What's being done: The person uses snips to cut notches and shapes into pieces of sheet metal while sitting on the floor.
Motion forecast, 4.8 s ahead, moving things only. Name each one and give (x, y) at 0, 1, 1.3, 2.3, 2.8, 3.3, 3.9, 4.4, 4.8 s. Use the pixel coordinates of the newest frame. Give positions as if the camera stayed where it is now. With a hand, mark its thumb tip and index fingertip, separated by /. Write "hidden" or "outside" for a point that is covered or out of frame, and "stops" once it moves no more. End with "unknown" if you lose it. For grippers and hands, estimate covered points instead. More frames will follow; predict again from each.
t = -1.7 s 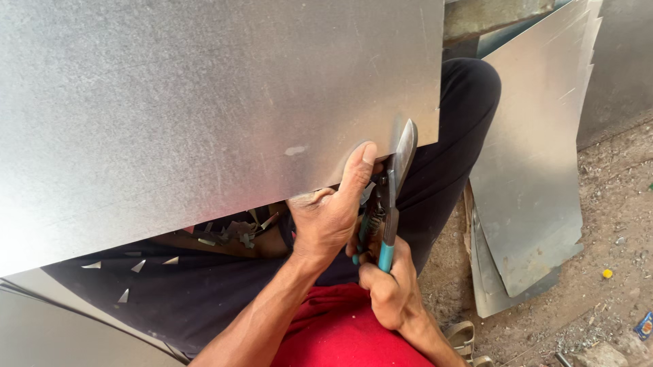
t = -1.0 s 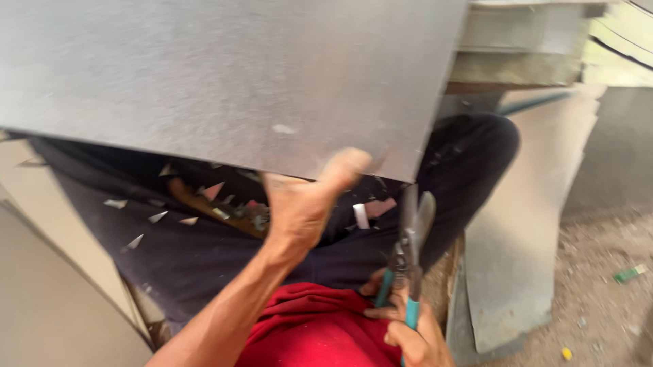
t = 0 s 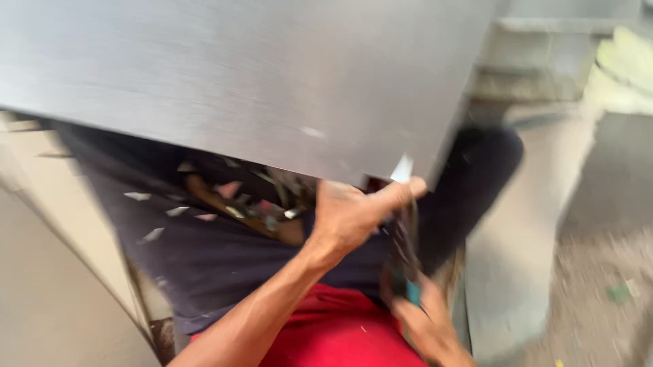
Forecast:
tin snips with teal handles: (404, 245) (434, 252) (450, 263) (439, 234) (407, 233) (322, 234) (322, 242) (388, 229) (383, 224)
curved sheet-metal panel: (250, 76) (289, 74) (299, 80) (279, 72) (221, 27) (262, 64) (261, 97) (228, 91) (237, 121)
left hand: (420, 183)/(405, 175) (347, 210)/(341, 223) (349, 240)/(333, 202) (187, 128)/(212, 150) outside/(0, 177) (211, 229)/(212, 201) (206, 219)/(213, 230) (322, 172)/(334, 185) (352, 174)/(358, 168)
right hand: (400, 305)/(390, 290) (459, 308)/(452, 302) (487, 322)/(453, 287) (445, 269)/(435, 265) (427, 276)/(413, 268) (354, 307)/(332, 282) (355, 297)/(345, 293) (386, 306)/(368, 267) (367, 305)/(354, 242)

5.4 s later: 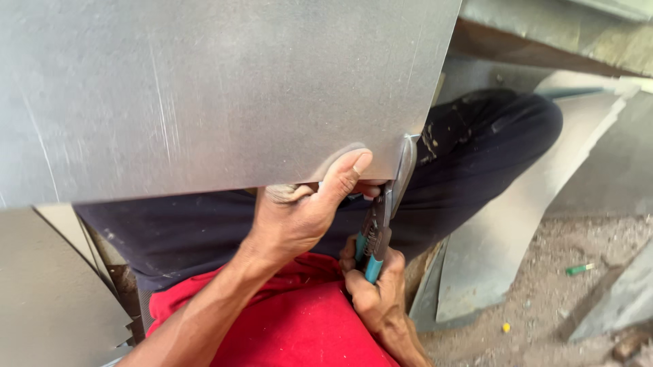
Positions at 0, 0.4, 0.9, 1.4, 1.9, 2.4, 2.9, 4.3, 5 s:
tin snips with teal handles: (386, 209) (397, 224) (424, 229) (414, 227) (413, 213) (405, 235) (331, 220) (388, 249) (347, 234)
curved sheet-metal panel: (214, 92) (132, 87) (264, 112) (316, 78) (306, 81) (293, 96) outside hidden (189, 193)
left hand: (360, 163)/(368, 157) (365, 160)/(347, 149) (341, 166)/(338, 147) (407, 159)/(406, 147) (405, 164)/(409, 152) (395, 167)/(399, 165) (194, 253)/(162, 193) (52, 189)/(65, 189) (239, 237)/(201, 232)
right hand: (356, 271)/(353, 256) (384, 275)/(383, 269) (391, 307)/(377, 259) (377, 307)/(364, 269) (383, 280)/(374, 266) (371, 313)/(356, 288) (378, 292)/(339, 238) (408, 300)/(398, 286) (389, 299)/(378, 280)

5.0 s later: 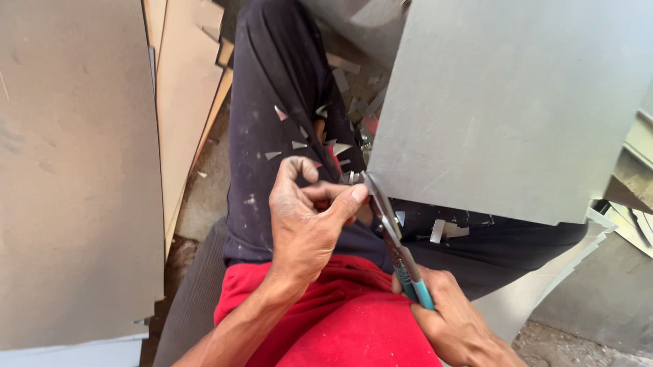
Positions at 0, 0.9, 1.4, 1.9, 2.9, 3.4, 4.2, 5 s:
tin snips with teal handles: (393, 236) (280, 200) (255, 212) (369, 213) (374, 161) (435, 244) (390, 203) (434, 266)
curved sheet-metal panel: (510, 107) (126, 129) (58, 135) stops
curved sheet-metal panel: outside outside outside outside outside outside (545, 103) (538, 118)
left hand: (360, 189)/(321, 176) outside (49, 149)/(14, 126) outside (259, 140)/(224, 133) (316, 81)/(327, 128) (412, 136)/(413, 137) (458, 119)/(431, 153)
right hand: (417, 302)/(408, 285) (306, 251)/(291, 248) (286, 264)/(281, 261) (373, 267)/(356, 250) (419, 202)/(417, 199) (427, 294)/(421, 290) (359, 267)/(351, 240) (419, 324)/(399, 289)

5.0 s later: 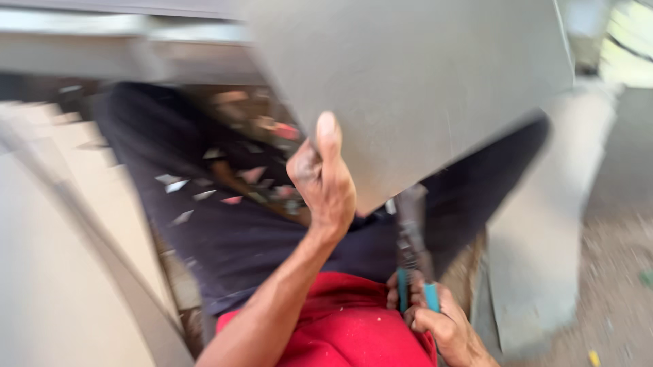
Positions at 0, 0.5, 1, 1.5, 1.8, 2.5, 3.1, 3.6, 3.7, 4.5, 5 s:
tin snips with teal handles: (412, 250) (433, 201) (431, 196) (401, 232) (359, 215) (351, 206) (350, 202) (425, 209) (422, 206) (432, 179) (416, 208)
curved sheet-metal panel: (403, 82) (349, 65) (345, 71) (347, 55) (332, 54) (331, 56) (323, 54) (311, 29) (266, 14) (329, 47) (285, 49)
left hand: (334, 121)/(335, 160) (441, 140)/(433, 138) (443, 137)/(435, 135) (300, 184)/(292, 175) (286, 197)/(289, 191) (283, 198)/(286, 197) (251, 202)/(247, 196) (316, 115)/(308, 105) (371, 112)/(357, 99) (435, 141)/(428, 135) (423, 136)/(412, 133)
right hand: (419, 316)/(391, 288) (413, 262)/(398, 234) (407, 256)/(394, 244) (436, 300)/(397, 253) (389, 289)/(358, 238) (383, 271)/(364, 252) (383, 258)/(378, 251) (418, 271)/(405, 253) (407, 270)/(387, 232) (404, 235)/(391, 224) (410, 271)/(391, 233)

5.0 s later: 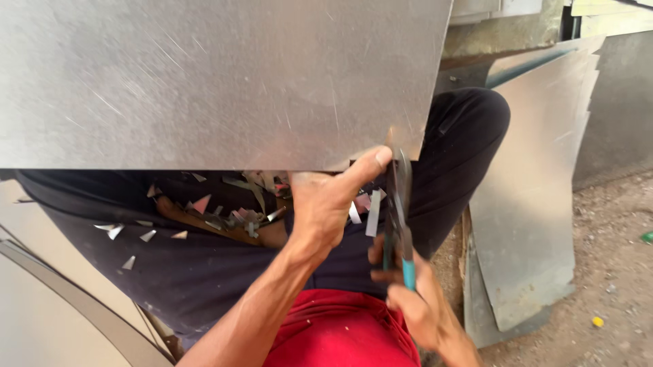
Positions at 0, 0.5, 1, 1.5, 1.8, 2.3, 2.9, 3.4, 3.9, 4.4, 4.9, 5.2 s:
tin snips with teal handles: (398, 219) (402, 200) (412, 246) (410, 228) (382, 224) (409, 226) (352, 233) (277, 250) (293, 254) (354, 234) (350, 207) (351, 203)
curved sheet-metal panel: (219, 82) (225, 93) (196, 100) (236, 108) (228, 111) (205, 101) (159, 69) (137, 130) (161, 130) (152, 163) (154, 152) (143, 150)
left hand: (381, 155)/(373, 149) (380, 161)/(377, 153) (285, 156)/(291, 143) (299, 240)/(281, 213) (287, 237)/(259, 200) (145, 175)/(171, 191) (100, 249)/(120, 242) (153, 264)/(150, 234) (86, 230)/(143, 267) (289, 180)/(299, 168) (291, 168)/(299, 157) (276, 169)/(280, 160)
right hand: (395, 291)/(376, 247) (402, 264)/(397, 260) (430, 296)/(417, 287) (465, 287)/(429, 243) (433, 274)/(403, 242) (455, 267)/(445, 259) (387, 281)/(368, 271) (313, 309)/(293, 291) (330, 294)/(330, 292) (361, 315)/(335, 263) (350, 285)/(333, 246) (355, 252)/(354, 235)

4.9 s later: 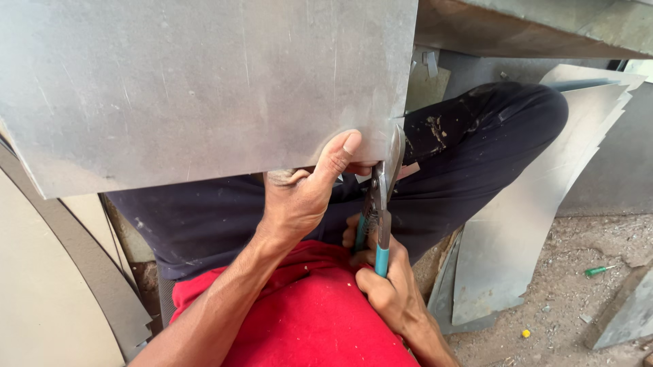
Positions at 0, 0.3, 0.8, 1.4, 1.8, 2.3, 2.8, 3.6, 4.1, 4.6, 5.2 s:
tin snips with teal handles: (382, 199) (381, 194) (428, 211) (427, 207) (403, 184) (397, 188) (290, 207) (397, 222) (402, 233) (329, 225) (341, 198)
curved sheet-metal panel: (209, 87) (198, 81) (185, 59) (218, 39) (281, 51) (276, 62) (122, 64) (230, 53) (252, 75) (340, 62) (346, 31)
left hand: (350, 146)/(358, 137) (336, 143)/(338, 133) (363, 155)/(360, 146) (295, 144)/(304, 143) (400, 129)/(395, 122) (401, 128)/(398, 123) (175, 223)/(120, 163) (328, 201)/(325, 196) (99, 152)/(108, 143) (242, 197)/(234, 169) (244, 199)/(222, 184)
right hand: (365, 277)/(352, 233) (373, 244)/(375, 227) (409, 271)/(400, 265) (411, 274)/(396, 260) (383, 252)/(371, 232) (371, 258)/(357, 243) (340, 269)/(301, 227) (408, 275)/(399, 261) (420, 284)/(410, 283) (365, 294)/(340, 259) (378, 247)/(378, 248)

